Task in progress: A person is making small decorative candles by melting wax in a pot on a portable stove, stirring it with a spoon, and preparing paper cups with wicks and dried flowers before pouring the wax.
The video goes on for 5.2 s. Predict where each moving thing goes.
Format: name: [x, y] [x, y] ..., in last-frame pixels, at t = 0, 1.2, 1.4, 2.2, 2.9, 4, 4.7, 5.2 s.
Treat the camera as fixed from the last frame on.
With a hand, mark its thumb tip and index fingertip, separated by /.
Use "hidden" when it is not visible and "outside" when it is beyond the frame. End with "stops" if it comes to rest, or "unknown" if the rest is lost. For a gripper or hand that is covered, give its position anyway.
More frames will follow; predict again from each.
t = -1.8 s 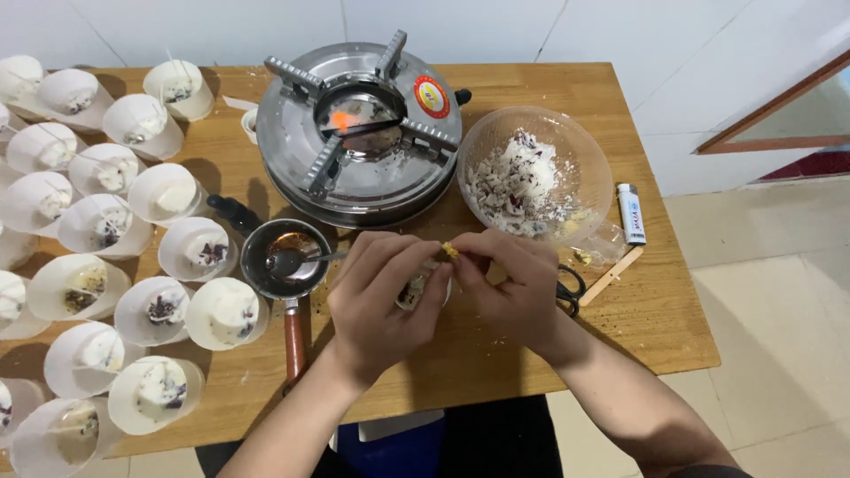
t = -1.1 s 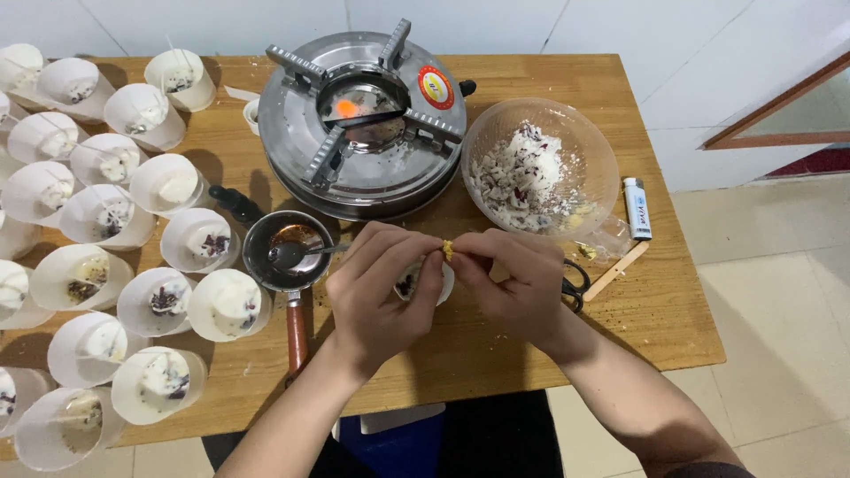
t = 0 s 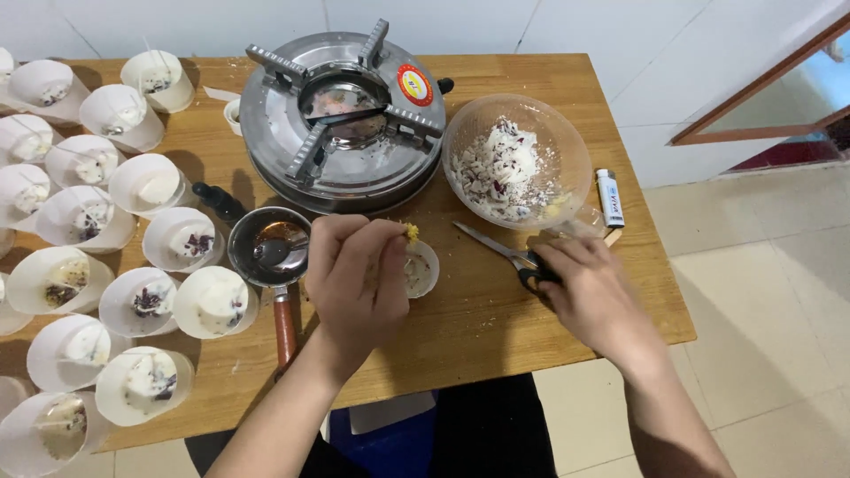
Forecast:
small yellow dried flower: [410, 232] [428, 240] [423, 257] [390, 257] [398, 266] stops
black-handled scissors: [513, 256] [503, 211] [475, 226] [467, 273] [448, 284] [454, 280] [456, 279] [461, 277]
left hand: [390, 229]/[402, 223] [417, 248]/[429, 243] [408, 264]/[420, 260] [383, 258]/[384, 261] [387, 261]/[394, 269] [386, 264]/[396, 271] [387, 260]/[397, 264] [387, 259]/[396, 261]
right hand: [540, 285]/[529, 248] [488, 265]/[484, 211] [475, 250]/[466, 192] [476, 317]/[449, 280] [459, 326]/[443, 298] [468, 312]/[453, 308] [466, 311]/[464, 310] [474, 307]/[473, 307]

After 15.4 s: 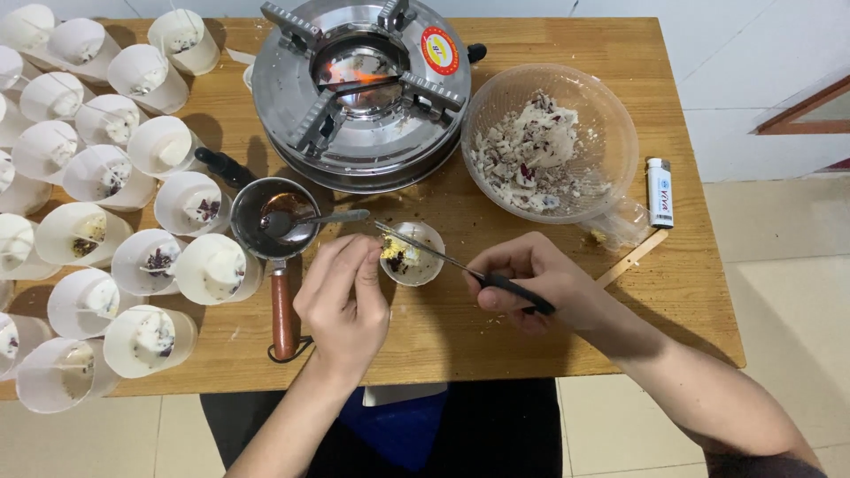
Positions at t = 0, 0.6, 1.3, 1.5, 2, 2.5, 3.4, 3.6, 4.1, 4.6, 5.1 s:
left hand: [371, 243]/[382, 243] [371, 244]/[385, 248] [368, 243]/[378, 241] [366, 241]/[373, 240] [379, 240]/[383, 244] [388, 242]/[390, 244] [386, 244]/[391, 249] [386, 243]/[388, 251] [383, 243]/[385, 252] stops

